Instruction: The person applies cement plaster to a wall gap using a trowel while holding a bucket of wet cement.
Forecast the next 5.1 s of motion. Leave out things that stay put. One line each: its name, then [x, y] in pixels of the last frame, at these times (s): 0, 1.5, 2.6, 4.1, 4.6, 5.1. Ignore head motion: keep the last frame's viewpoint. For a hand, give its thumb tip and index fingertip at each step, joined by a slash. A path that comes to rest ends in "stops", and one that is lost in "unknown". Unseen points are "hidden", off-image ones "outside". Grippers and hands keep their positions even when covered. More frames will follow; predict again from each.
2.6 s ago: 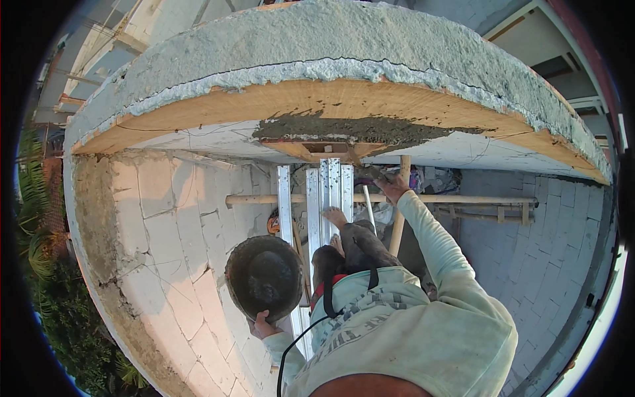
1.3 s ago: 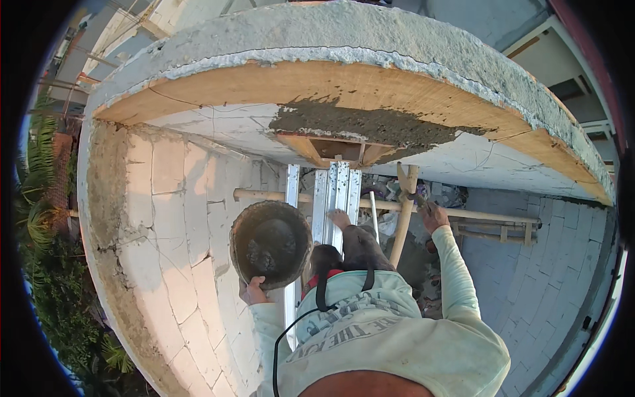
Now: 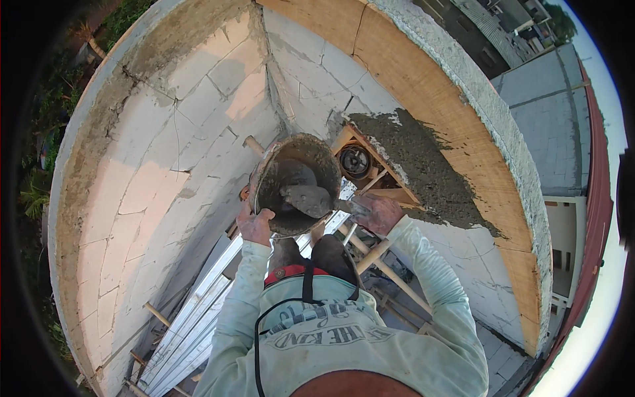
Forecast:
mortar bucket: [296, 184] [297, 181] [332, 200] [317, 180] [313, 173] [323, 177]
pointed metal trowel: [321, 202] [332, 193] [384, 213] [357, 188] [410, 146] [363, 185]
left hand: [270, 211]/[259, 185] [276, 207]/[265, 182] [323, 217]/[313, 194] [295, 201]/[288, 178] [297, 194]/[289, 178] [310, 195]/[301, 174]
right hand: [360, 216]/[356, 196] [366, 205]/[362, 184] [399, 236]/[406, 222] [383, 213]/[386, 191] [422, 174]/[424, 170] [385, 204]/[388, 188]

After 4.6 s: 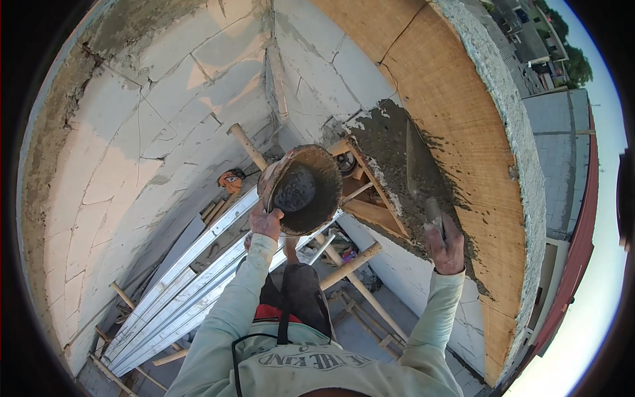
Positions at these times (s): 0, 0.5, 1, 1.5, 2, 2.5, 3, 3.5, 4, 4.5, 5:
mortar bucket: [301, 190] [311, 198] [315, 202] [297, 194] [315, 203] [329, 210] [314, 198] [316, 208] [317, 209] [301, 193] [288, 200]
pointed metal trowel: [421, 184] [355, 211] [328, 211] [363, 205] [385, 231] [339, 224] [382, 214] [393, 235] [333, 220] [338, 211] [419, 189]
left hand: [278, 211]/[272, 190] [293, 217]/[286, 190] [288, 222]/[285, 194] [270, 214]/[263, 189] [289, 221]/[283, 194] [302, 233]/[301, 205] [282, 218]/[278, 190] [291, 226]/[286, 197] [292, 233]/[289, 205] [273, 216]/[264, 188] [262, 222]/[253, 195]
right hand: [427, 221]/[429, 214] [376, 237]/[382, 220] [354, 233]/[359, 218] [393, 227]/[392, 222] [402, 261]/[413, 245] [362, 242]/[364, 224] [413, 247]/[414, 235] [405, 268]/[416, 252] [352, 235]/[354, 217] [382, 235]/[380, 210] [432, 232]/[438, 224]

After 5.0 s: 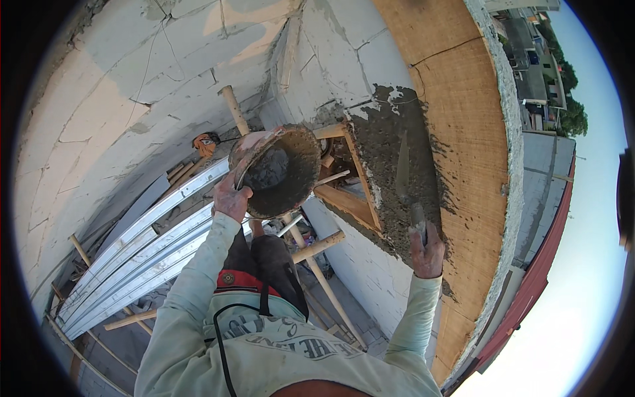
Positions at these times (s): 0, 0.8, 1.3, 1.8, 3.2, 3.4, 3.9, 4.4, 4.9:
mortar bucket: [277, 171] [291, 181] [289, 179] [268, 168] [273, 188] [274, 187] [251, 178] [256, 180] [273, 191]
pointed metal trowel: [408, 187] [318, 188] [294, 190] [337, 168] [292, 191] [285, 195] [369, 156] [360, 196] [301, 192]
left hand: [246, 188]/[241, 159] [264, 207]/[264, 176] [253, 201]/[252, 171] [238, 194]/[232, 166] [240, 217]/[236, 184] [235, 214]/[230, 179] [216, 205]/[207, 175] [224, 204]/[216, 171] [243, 216]/[238, 180]
right hand: [413, 228]/[419, 222] [329, 203]/[331, 188] [317, 214]/[319, 193] [356, 200]/[365, 183] [319, 209]/[318, 193] [316, 216]/[316, 194] [375, 189]/[374, 183] [377, 233]/[388, 218] [321, 208]/[321, 189]

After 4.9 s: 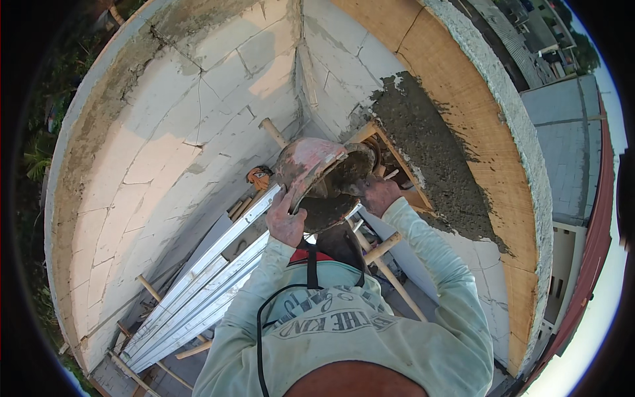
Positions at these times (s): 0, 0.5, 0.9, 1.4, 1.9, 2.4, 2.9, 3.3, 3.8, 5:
mortar bucket: [323, 184] [311, 176] [290, 179] [282, 196] [319, 178] [321, 182] [297, 178] [301, 185] [299, 192] [305, 200]
pointed metal trowel: [349, 185] [346, 183] [364, 156] [417, 139] [355, 172] [333, 191] [362, 169] [434, 149] [379, 241] [334, 299]
left hand: [302, 209]/[293, 180] [286, 204]/[275, 178] [269, 207]/[256, 186] [265, 222]/[254, 204] [296, 202]/[286, 175] [294, 210]/[284, 182] [272, 207]/[261, 183] [276, 213]/[267, 191] [266, 213]/[263, 192] [274, 209]/[275, 184]
right hand: [369, 195]/[366, 179] [378, 205]/[377, 184] [391, 176]/[394, 160] [430, 168]/[435, 165] [380, 188]/[382, 175] [356, 201]/[353, 185] [400, 189]/[399, 170] [452, 189]/[457, 179] [382, 260]/[391, 260] [331, 311]/[329, 313]

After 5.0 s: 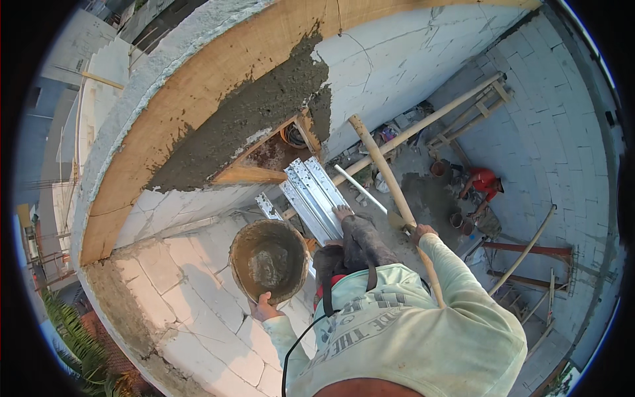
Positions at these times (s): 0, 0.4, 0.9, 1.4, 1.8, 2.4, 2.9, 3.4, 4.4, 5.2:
mortar bucket: [269, 261] [271, 236] [266, 208] [245, 199] [246, 213] [258, 198] [267, 183] [269, 188] [262, 282] [255, 260]
pointed metal trowel: [400, 223] [404, 216] [418, 245] [423, 254] [416, 244] [325, 173] [302, 167] [283, 197] [297, 158] [387, 185]
left hand: [267, 294]/[253, 285] [263, 270]/[250, 258] [254, 238]/[244, 228] [237, 228]/[228, 219] [238, 241]/[228, 232] [238, 226]/[231, 215] [257, 218]/[241, 196] [249, 227]/[233, 207] [272, 312]/[260, 309] [260, 292]/[251, 287]
right hand: [412, 231]/[417, 230] [414, 224]/[419, 225] [416, 251]/[424, 251] [418, 256]/[425, 260] [416, 254]/[424, 256] [353, 197]/[358, 179] [327, 171]/[320, 155] [321, 196]/[311, 180] [327, 142]/[312, 132] [408, 196]/[412, 185]

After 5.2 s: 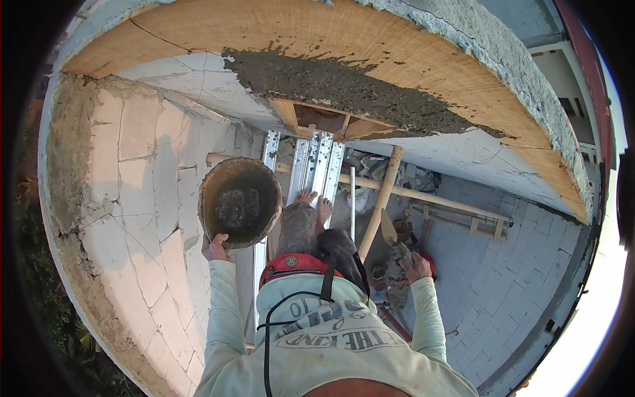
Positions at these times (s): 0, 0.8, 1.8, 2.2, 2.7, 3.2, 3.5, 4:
mortar bucket: [239, 202] [250, 177] [361, 202] [398, 232] [390, 266] [398, 263] [403, 259] [410, 264]
pointed metal trowel: [394, 238] [343, 311] [400, 275] [404, 247] [371, 269] [387, 266] [404, 262] [415, 262]
left hand: [224, 236]/[215, 223] [227, 192]/[223, 177] [322, 209]/[328, 189] [367, 236]/[374, 214] [367, 264]/[380, 242] [373, 262]/[388, 239] [376, 261]/[393, 238] [382, 265]/[405, 246]
right hand: [403, 260]/[409, 253] [338, 312]/[340, 314] [383, 300]/[388, 293] [389, 277]/[405, 266] [367, 295]/[381, 281] [378, 293]/[389, 279] [387, 285]/[403, 275] [406, 278]/[411, 277]

